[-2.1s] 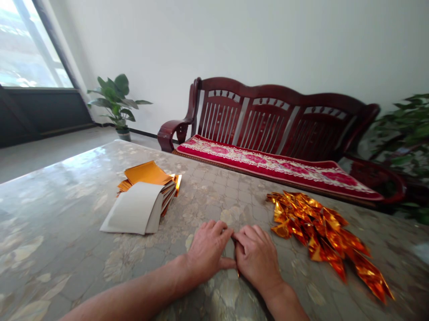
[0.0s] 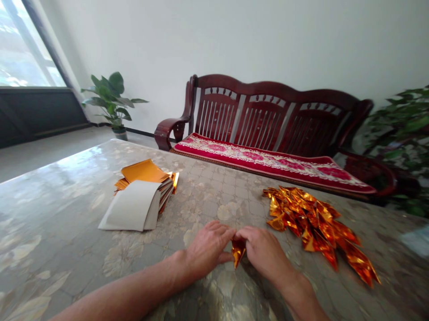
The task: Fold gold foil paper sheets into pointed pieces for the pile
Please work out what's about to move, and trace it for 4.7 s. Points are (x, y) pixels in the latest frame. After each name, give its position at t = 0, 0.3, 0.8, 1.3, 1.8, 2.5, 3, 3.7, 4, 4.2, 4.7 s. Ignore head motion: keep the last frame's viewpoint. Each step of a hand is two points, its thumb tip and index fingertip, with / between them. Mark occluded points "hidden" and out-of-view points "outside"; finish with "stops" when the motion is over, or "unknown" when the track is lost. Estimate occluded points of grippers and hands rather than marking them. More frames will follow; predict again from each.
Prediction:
folded gold foil paper: (237, 250) (237, 249) (237, 249) (237, 249) (233, 248) (226, 226) (226, 226) (228, 229) (228, 232) stops
left hand: (240, 261)/(237, 243) (237, 259)/(238, 245) (237, 259)/(237, 247) (238, 259)/(237, 247) (229, 247)/(227, 234) (215, 225)/(211, 214) (218, 225)/(213, 218) (217, 224)/(217, 224) (218, 224)/(218, 226) (220, 224)/(221, 228) (224, 229)/(219, 234)
right hand: (248, 240)/(236, 246) (256, 240)/(237, 238) (254, 242)/(241, 249) (262, 240)/(247, 242) (242, 247)/(236, 245) (235, 230)/(234, 237) (236, 229)/(238, 220) (238, 227)/(235, 223) (239, 227)/(240, 230) stops

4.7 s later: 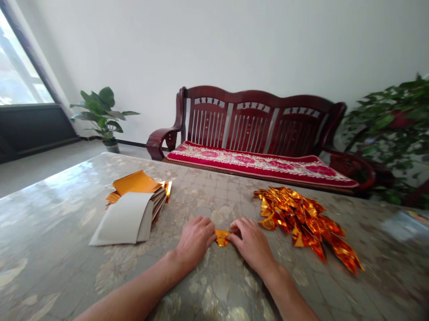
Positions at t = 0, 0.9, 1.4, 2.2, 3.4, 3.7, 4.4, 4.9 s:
folded gold foil paper: (223, 237) (220, 225) (219, 227) (230, 234) (227, 225) (224, 228) (221, 235) (220, 238)
left hand: (217, 233)/(213, 239) (213, 220)/(206, 216) (216, 221)/(215, 233) (224, 237)/(226, 232) (216, 223)/(220, 219) (223, 227)/(225, 228) (219, 224)/(224, 228) (219, 225)/(220, 232)
right hand: (230, 233)/(233, 233) (233, 230)/(228, 236) (224, 237)/(223, 246) (233, 218)/(231, 220) (239, 218)/(238, 223) (232, 222)/(232, 226) (231, 225)/(225, 224) (230, 222)/(226, 230)

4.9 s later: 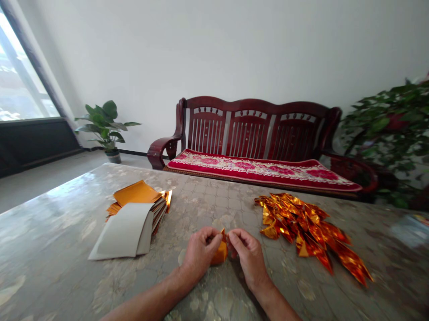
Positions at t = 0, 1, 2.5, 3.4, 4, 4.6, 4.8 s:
folded gold foil paper: (221, 249) (221, 252) (222, 236) (223, 240) stops
left hand: (219, 234)/(221, 243) (221, 241)/(223, 248) (215, 234)/(208, 231) (212, 238)/(218, 241) (215, 238)/(220, 244) (215, 244)/(221, 250) (213, 241)/(219, 244)
right hand: (230, 231)/(227, 240) (225, 237)/(227, 243) (231, 233)/(237, 237) (235, 242)/(233, 244) (234, 244)/(226, 242) (235, 244)/(227, 246) (233, 245)/(226, 247)

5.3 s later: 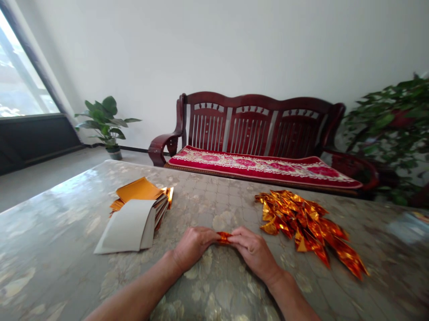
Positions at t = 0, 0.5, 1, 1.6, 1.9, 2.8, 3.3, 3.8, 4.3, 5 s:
left hand: (217, 240)/(224, 241) (219, 240)/(224, 241) (218, 237)/(225, 238) (220, 241)/(226, 243) (219, 242)/(225, 245) (219, 238)/(223, 241) (217, 241)/(220, 247) (213, 235)/(214, 240) (212, 236)/(213, 241) (216, 235)/(220, 241)

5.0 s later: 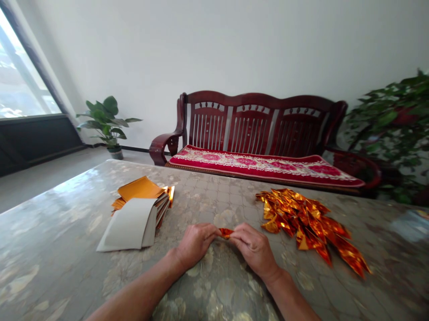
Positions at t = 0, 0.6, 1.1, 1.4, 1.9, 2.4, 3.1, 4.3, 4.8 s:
left hand: (217, 233)/(221, 239) (219, 235)/(227, 237) (219, 233)/(226, 233) (219, 234)/(227, 234) (217, 233)/(227, 233) (217, 233)/(227, 233) (220, 233)/(228, 232) (216, 227)/(222, 230) (217, 229)/(223, 227)
right hand: (232, 237)/(229, 240) (232, 234)/(226, 237) (231, 233)/(225, 230) (233, 233)/(227, 232) (237, 233)/(226, 232) (237, 233)/(227, 233) (235, 234)/(223, 232) (235, 228)/(226, 229) (236, 226)/(235, 222)

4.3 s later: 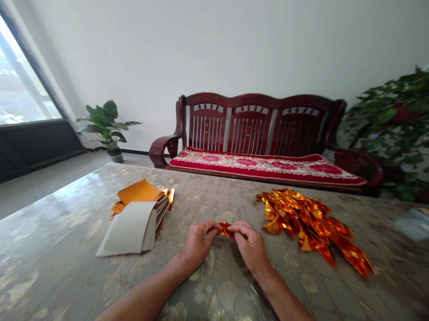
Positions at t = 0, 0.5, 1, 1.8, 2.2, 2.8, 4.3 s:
right hand: (236, 230)/(227, 231) (237, 228)/(236, 224) (244, 236)/(233, 227) (228, 240)/(221, 236) (230, 239)/(223, 239) (230, 241)/(226, 242) (237, 238)/(224, 232)

